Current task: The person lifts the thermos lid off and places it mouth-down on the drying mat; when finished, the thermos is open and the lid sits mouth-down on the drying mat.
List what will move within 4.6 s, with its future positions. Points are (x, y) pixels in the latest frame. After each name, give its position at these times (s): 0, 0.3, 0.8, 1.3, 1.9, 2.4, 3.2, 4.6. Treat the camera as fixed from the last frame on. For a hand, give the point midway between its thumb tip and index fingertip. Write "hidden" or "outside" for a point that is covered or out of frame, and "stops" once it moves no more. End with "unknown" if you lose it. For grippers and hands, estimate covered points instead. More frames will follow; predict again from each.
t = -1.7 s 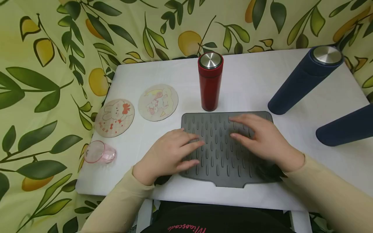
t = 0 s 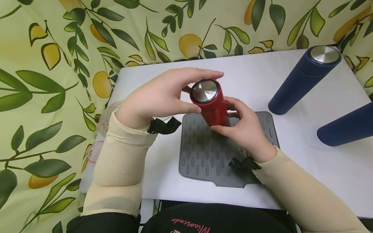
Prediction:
red thermos body: (214, 113) (211, 116) (212, 115) (210, 117) (210, 118) stops
red lid with steel top: (206, 94) (201, 97) (203, 95) (197, 99) (197, 96) (194, 99) stops
left hand: (213, 93) (208, 99) (210, 98) (203, 101) (207, 99) (203, 102) stops
right hand: (217, 111) (214, 116) (216, 115) (214, 117) (212, 118) stops

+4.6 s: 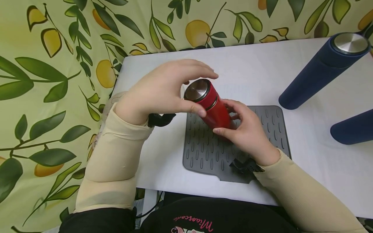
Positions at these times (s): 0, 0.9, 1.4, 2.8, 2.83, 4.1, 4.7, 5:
red thermos body: (216, 115) (215, 115) (214, 116) (221, 111) (221, 110) (220, 74) (213, 75) (213, 74)
red lid with steel top: (200, 93) (199, 95) (198, 93) (191, 90) (191, 90) (192, 114) (195, 118) (197, 118)
left hand: (213, 95) (211, 98) (211, 93) (199, 86) (199, 87) (204, 113) (207, 118) (208, 119)
right hand: (218, 115) (218, 115) (217, 116) (228, 113) (228, 112) (228, 72) (220, 73) (220, 73)

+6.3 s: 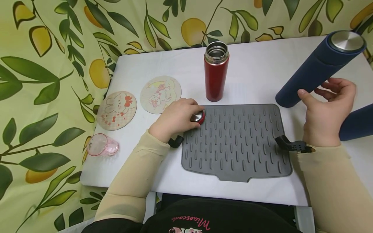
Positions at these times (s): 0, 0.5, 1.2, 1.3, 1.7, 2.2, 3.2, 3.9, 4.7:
blue thermos body: (308, 77) (307, 78) (289, 86) (280, 89) (252, 108) (229, 128) (226, 131) stops
blue lid with steel top: (343, 46) (342, 47) (317, 65) (305, 68) (259, 83) (219, 112) (203, 114) stops
left hand: (204, 117) (205, 119) (207, 113) (209, 111) (214, 100) (227, 119) (220, 118) (207, 116) (217, 118)
right hand: (319, 83) (308, 82) (293, 87) (284, 91) (253, 109) (231, 129) (226, 134) stops

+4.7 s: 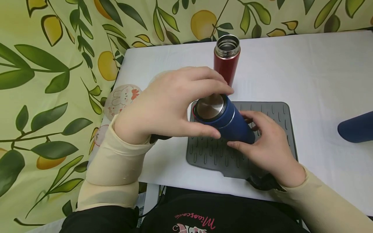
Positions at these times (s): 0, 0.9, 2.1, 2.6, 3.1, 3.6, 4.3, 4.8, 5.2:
left hand: (228, 114) (226, 109) (224, 112) (223, 112) (221, 117) (216, 114) (219, 121) (218, 115) (221, 110)

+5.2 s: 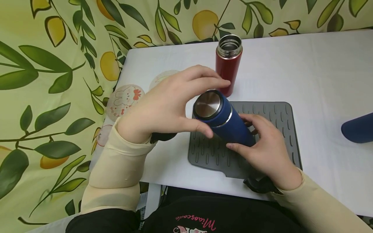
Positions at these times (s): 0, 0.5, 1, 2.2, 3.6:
blue thermos body: (235, 129) (235, 131) (233, 131) (283, 90) (308, 67)
blue lid with steel top: (211, 107) (210, 111) (210, 111) (217, 123) (232, 135)
left hand: (223, 110) (215, 117) (221, 111) (227, 126) (239, 136)
right hand: (235, 132) (235, 133) (233, 134) (280, 101) (311, 72)

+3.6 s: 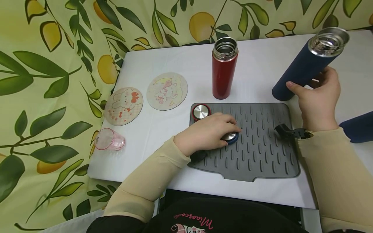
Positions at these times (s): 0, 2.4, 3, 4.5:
blue thermos body: (360, 127) hidden (301, 118) (253, 120)
blue lid with steel top: hidden hidden (272, 95) (225, 107)
left hand: (237, 138) (231, 112) (244, 99) (231, 101)

